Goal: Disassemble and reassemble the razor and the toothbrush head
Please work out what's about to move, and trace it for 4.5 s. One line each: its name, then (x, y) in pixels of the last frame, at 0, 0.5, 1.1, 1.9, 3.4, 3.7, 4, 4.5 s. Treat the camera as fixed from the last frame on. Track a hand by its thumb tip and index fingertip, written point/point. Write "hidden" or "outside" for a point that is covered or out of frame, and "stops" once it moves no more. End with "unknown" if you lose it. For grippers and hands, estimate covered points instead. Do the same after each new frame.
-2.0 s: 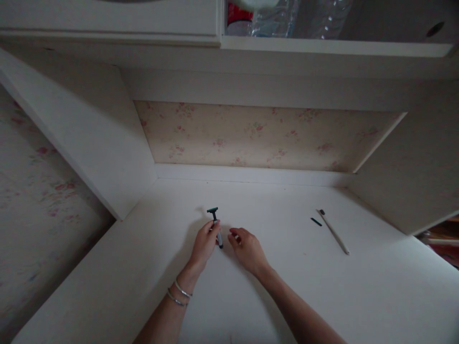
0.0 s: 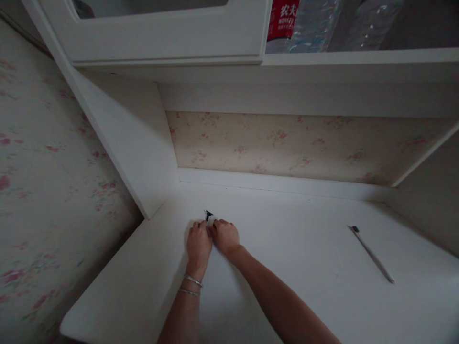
white toothbrush with dark bristles: (373, 255) (332, 237) (310, 227) (221, 216) (222, 224) stops
left hand: (205, 230)/(207, 223) (205, 228)/(207, 222) (204, 231)/(207, 221) (204, 230)/(206, 222) (248, 239)/(252, 238) (266, 266)/(272, 271) stops
right hand: (212, 226)/(215, 229) (339, 227)/(346, 230) (307, 229)/(305, 229) (219, 229)/(220, 223) (263, 241)/(263, 255) (268, 252)/(269, 268) stops

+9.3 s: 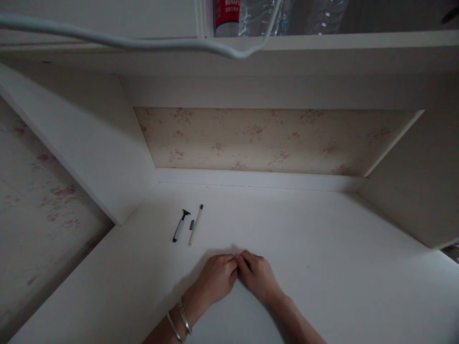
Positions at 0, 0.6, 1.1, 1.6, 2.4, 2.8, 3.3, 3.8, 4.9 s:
black and silver razor handle: (179, 227) (179, 227) (179, 227) (179, 227) (180, 219) (212, 232) (246, 248) (253, 246) (250, 255)
green razor cartridge: (186, 211) (186, 211) (186, 211) (186, 211) (182, 210) (212, 209) (250, 233) (246, 238) (238, 243)
left hand: (235, 268)/(241, 271) (235, 268)/(241, 272) (235, 268)/(241, 271) (224, 250)/(228, 254) (180, 223)/(178, 227) (213, 228)/(215, 228) (249, 252)/(250, 253) (246, 251)/(242, 241) (241, 246)/(240, 243)
right hand: (238, 256)/(239, 268) (238, 255)/(239, 269) (238, 255)/(239, 269) (238, 255)/(240, 270) (239, 253)/(240, 267) (243, 248)/(241, 260) (248, 245)/(242, 238) (250, 247)/(247, 236) (243, 254)/(242, 244)

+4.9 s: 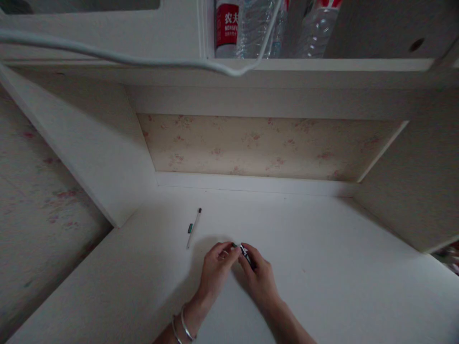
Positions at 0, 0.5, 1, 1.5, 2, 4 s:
left hand: (239, 248)/(238, 246) (240, 249)/(238, 246) (236, 248)/(239, 245) (237, 249)/(240, 247) (235, 246)/(237, 255) (234, 247)/(235, 256)

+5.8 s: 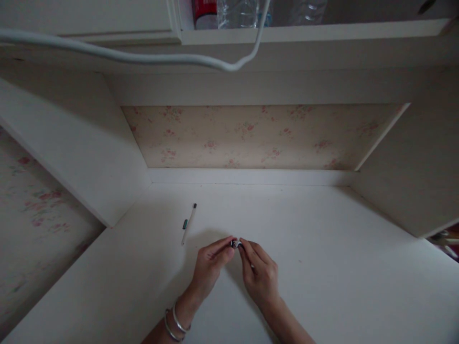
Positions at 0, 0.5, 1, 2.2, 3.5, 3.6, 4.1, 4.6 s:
black and silver razor handle: (244, 250) (242, 246) (249, 244) (257, 254) (258, 259) (256, 258) (297, 235) (262, 242)
right hand: (245, 254)/(238, 239) (244, 252)/(240, 237) (246, 248)/(246, 233) (258, 234)/(249, 236) (259, 238)/(249, 249) (259, 237)/(246, 244) (291, 235)/(290, 229) (260, 240)/(256, 239)

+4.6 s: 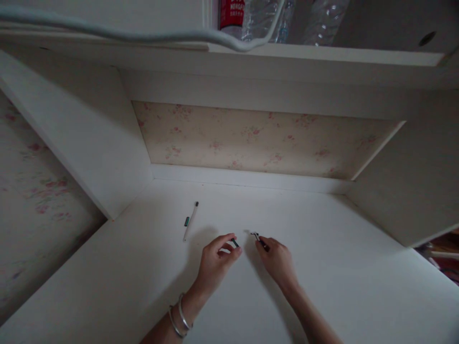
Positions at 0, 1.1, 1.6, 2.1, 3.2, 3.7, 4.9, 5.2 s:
black and silver razor handle: (263, 243) (241, 255) (241, 255) (241, 255) (241, 255) (241, 255) (238, 227) (237, 231)
green razor cartridge: (235, 243) (230, 239) (234, 240) (232, 243) hidden (228, 234) stops
white toothbrush with dark bristles: (190, 221) (190, 221) (190, 221) (190, 221) (190, 205) (262, 230) (243, 224) (249, 219)
left hand: (240, 248)/(238, 237) (234, 244)/(232, 231) (228, 235)/(233, 245) (229, 240)/(228, 252) unknown
right hand: (260, 241)/(257, 240) (237, 236)/(230, 240) (238, 239)/(232, 242) (235, 236)/(233, 245) (197, 216)/(192, 209) (270, 238)/(263, 241) (239, 226)/(240, 232) (253, 223)/(247, 226)

